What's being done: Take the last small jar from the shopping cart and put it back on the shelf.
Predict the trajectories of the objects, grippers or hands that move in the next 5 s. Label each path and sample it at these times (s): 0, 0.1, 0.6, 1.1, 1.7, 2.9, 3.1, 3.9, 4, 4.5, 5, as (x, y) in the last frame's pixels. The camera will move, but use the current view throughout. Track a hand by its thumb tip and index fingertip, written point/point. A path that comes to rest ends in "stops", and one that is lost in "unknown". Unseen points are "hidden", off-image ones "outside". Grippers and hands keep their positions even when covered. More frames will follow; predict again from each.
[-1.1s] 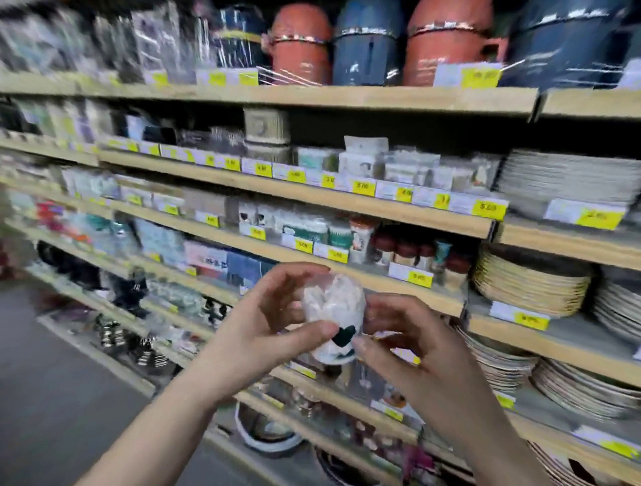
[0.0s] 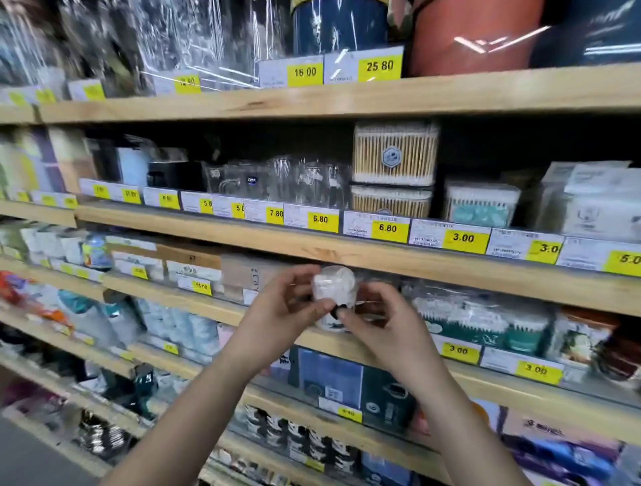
small white jar with black heart in plastic wrap: (335, 297) (334, 293) (327, 285) (333, 285) (336, 292) (333, 297) (333, 297) (333, 297) (333, 297) (333, 297) hidden
left hand: (326, 306)/(318, 274) (328, 298)/(321, 268) (320, 289)/(317, 272) (317, 288)/(322, 273) (324, 299)/(327, 278) (327, 181)/(323, 152) (352, 171)/(340, 147) (370, 182)/(357, 160) (371, 182)/(357, 163) (363, 179)/(339, 145) (465, 212)/(478, 190)
right hand: (338, 313)/(349, 294) (336, 306)/(347, 290) (325, 289)/(338, 279) (331, 292)/(343, 280) (334, 304)/(346, 283) (404, 191)/(419, 174) (424, 171)/(452, 155) (400, 183)/(432, 160) (401, 183)/(430, 163) (447, 178)/(480, 160) (504, 201)/(508, 181)

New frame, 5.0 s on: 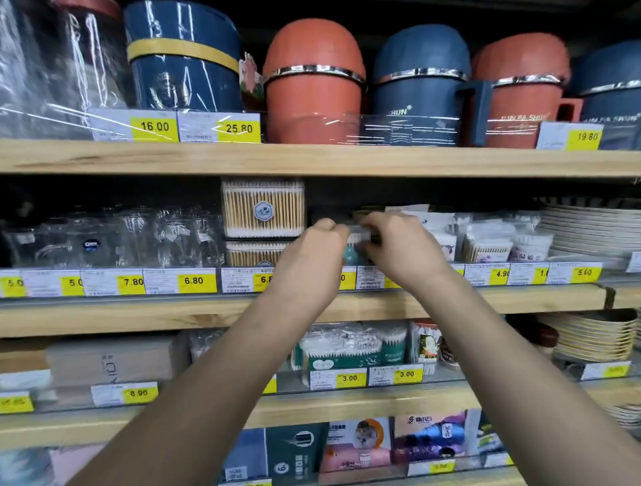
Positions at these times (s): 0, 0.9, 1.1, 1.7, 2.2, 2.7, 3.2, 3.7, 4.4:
left hand: (335, 256)/(342, 236) (330, 251)/(334, 233) (338, 251)/(339, 224) (200, 381)/(189, 368) (212, 365)/(214, 348) (202, 368)/(198, 348) (201, 372)/(196, 355) (203, 368)/(200, 348) (212, 365)/(209, 343)
right hand: (361, 242)/(361, 224) (362, 242)/(358, 227) (362, 240)/(360, 222) (237, 379)/(250, 354) (221, 362)/(236, 337) (207, 361)/(230, 336) (199, 368)/(227, 333) (209, 367)/(230, 331) (234, 361)/(250, 334)

